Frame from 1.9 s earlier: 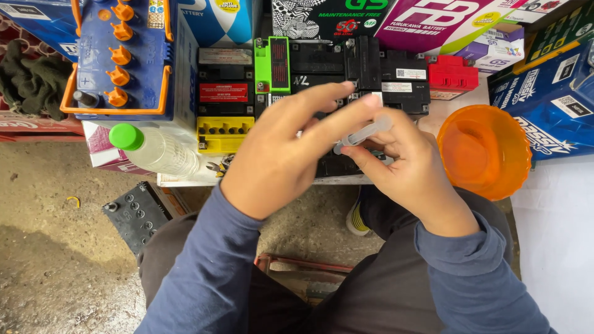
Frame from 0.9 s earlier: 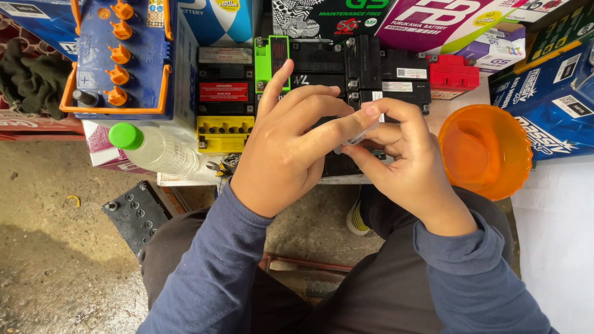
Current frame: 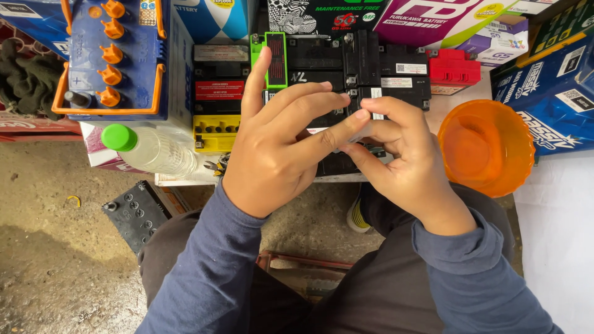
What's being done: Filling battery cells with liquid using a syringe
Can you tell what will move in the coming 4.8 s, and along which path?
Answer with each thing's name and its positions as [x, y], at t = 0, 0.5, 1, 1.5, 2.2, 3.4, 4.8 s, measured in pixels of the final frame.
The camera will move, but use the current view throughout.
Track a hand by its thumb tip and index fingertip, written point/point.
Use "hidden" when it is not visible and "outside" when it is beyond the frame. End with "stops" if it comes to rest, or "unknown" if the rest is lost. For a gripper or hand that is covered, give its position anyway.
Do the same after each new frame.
clear plastic syringe: [353, 138] [344, 141] [342, 144] [343, 144] [350, 140] [376, 151] [395, 131]
left hand: [336, 132]/[360, 114] [264, 117]/[286, 62] [275, 122]/[305, 79] [292, 127]/[321, 92] [312, 190]/[327, 96] [302, 193]/[297, 135] [305, 190]/[306, 131]
right hand: [347, 150]/[373, 102] [345, 149]/[344, 119] [346, 151]/[339, 129] [345, 153]/[339, 125] [353, 152]/[346, 111] [357, 188]/[349, 130] [414, 123]/[399, 107]

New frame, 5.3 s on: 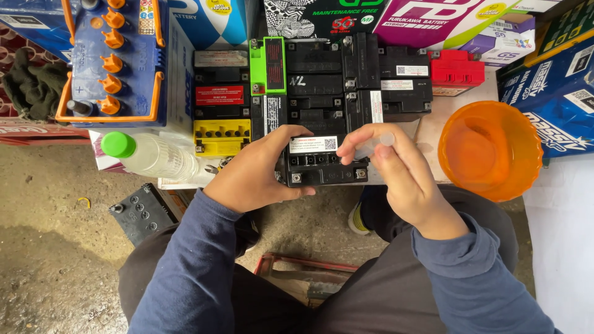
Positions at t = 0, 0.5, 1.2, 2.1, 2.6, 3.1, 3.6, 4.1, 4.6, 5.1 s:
clear plastic syringe: [372, 147] [369, 145] [366, 141] [369, 143] [389, 130] [361, 143] [356, 148] [341, 148] [337, 149] [343, 150]
right hand: [381, 146]/[354, 140] [370, 145]/[355, 148] [369, 140]/[354, 148] [374, 140]/[356, 153] [415, 120]/[379, 147] [360, 150]/[342, 149] [356, 156]/[345, 145] [341, 154]/[324, 149] [338, 155]/[324, 149] [347, 154]/[327, 151]

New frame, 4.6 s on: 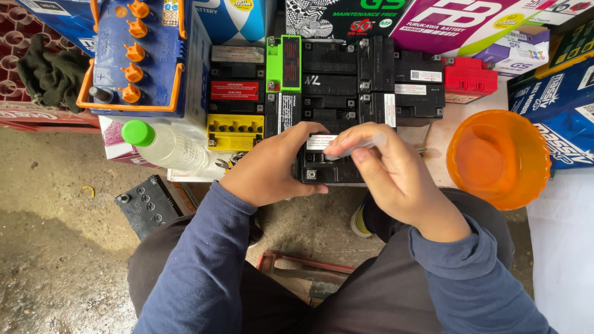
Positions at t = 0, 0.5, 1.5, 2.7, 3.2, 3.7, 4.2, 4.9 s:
clear plastic syringe: [356, 147] [363, 148] [424, 133] [465, 133] [461, 128] [452, 137] [456, 141] [459, 150]
black battery with open cell holes and white QR label: [339, 161] [340, 161] [345, 182] stops
left hand: [318, 194]/[323, 135] [317, 195]/[321, 136] [332, 199]/[323, 105] [426, 175]/[438, 156] [447, 142]/[456, 110] [447, 146]/[454, 109] [444, 158]/[464, 114] [443, 155]/[478, 112]
right hand: [357, 153]/[344, 146] [367, 151]/[347, 147] [452, 117]/[416, 142] [461, 135]/[475, 103] [463, 131]/[471, 103] [469, 138]/[458, 118] [465, 146]/[465, 134] [463, 157]/[464, 149]

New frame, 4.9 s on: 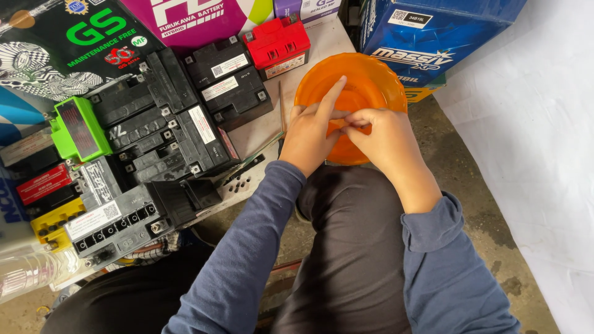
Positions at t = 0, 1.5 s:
clear plastic syringe: [344, 123] [354, 135]
left hand: [338, 132]/[342, 80] [348, 137]/[359, 97]
right hand: [349, 130]/[349, 120] [362, 142]/[364, 137]

